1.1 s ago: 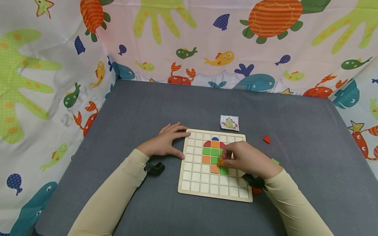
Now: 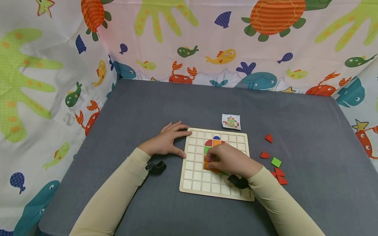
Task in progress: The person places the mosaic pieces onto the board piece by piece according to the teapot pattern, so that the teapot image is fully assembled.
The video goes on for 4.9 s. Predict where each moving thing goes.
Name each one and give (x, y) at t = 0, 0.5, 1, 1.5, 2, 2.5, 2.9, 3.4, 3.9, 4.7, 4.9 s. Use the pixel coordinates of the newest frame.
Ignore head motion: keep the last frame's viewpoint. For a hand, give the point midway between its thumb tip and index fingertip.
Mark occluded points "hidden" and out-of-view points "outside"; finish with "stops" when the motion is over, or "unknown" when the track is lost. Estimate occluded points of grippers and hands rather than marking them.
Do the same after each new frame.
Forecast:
orange square tile: (206, 165) (206, 167) (206, 174) stops
green square tile: (265, 184) (265, 184) (265, 184) (265, 184) (265, 184) (265, 184) (265, 184) (263, 182) (256, 174) (224, 168) (217, 167)
right hand: (208, 166) (207, 167) (208, 174) (208, 176) (220, 168) (246, 166) (258, 175) (260, 182) (258, 174) (227, 167) (220, 167)

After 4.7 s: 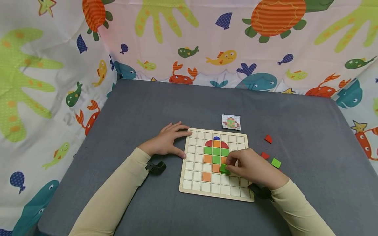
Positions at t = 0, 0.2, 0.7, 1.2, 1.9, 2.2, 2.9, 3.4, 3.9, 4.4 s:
green square tile: (224, 168) (217, 167) (207, 168) stops
right hand: (227, 168) (221, 167) (210, 168) (210, 168) (226, 166) (243, 166) (268, 175) (276, 178) (276, 183) (276, 184)

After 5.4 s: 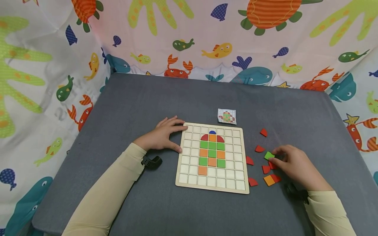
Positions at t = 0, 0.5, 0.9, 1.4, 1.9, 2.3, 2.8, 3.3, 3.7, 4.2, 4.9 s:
green square tile: (269, 156) (257, 156) (234, 160) (215, 168) (211, 172) stops
right hand: (270, 158) (258, 157) (239, 161) (220, 170) (215, 172) (212, 166) (212, 166) (221, 166) (241, 169) (259, 173) (261, 180)

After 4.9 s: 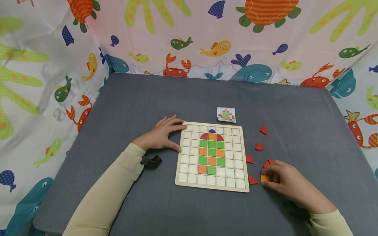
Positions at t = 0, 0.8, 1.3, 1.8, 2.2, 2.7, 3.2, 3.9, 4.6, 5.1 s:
orange square tile: (265, 178) (260, 171) (234, 169) (220, 171) stops
right hand: (261, 179) (257, 172) (233, 170) (220, 172) (218, 172) (219, 173) (220, 172) (244, 149) (255, 148) (255, 146)

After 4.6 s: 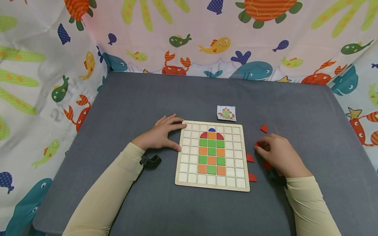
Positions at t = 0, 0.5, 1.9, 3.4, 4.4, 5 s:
red quarter-circle tile: (258, 145) (253, 144) (227, 145) stops
red quarter-circle tile: (250, 158) (250, 158) hidden (249, 157) (245, 151) (238, 152)
right hand: (256, 147) (255, 145) (228, 145) (248, 157) (245, 152) (238, 153)

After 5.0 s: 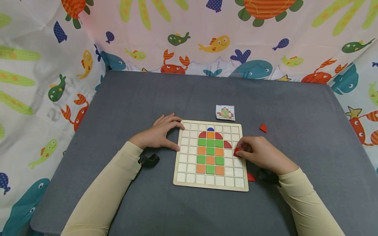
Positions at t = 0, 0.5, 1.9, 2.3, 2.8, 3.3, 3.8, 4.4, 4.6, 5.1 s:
red quarter-circle tile: (250, 177) (250, 177) (253, 176) (249, 166) (239, 166) stops
right hand: (237, 153) (236, 154) (251, 177) (248, 168) (240, 168) (238, 167) (238, 165) (244, 163) (245, 163) (264, 158)

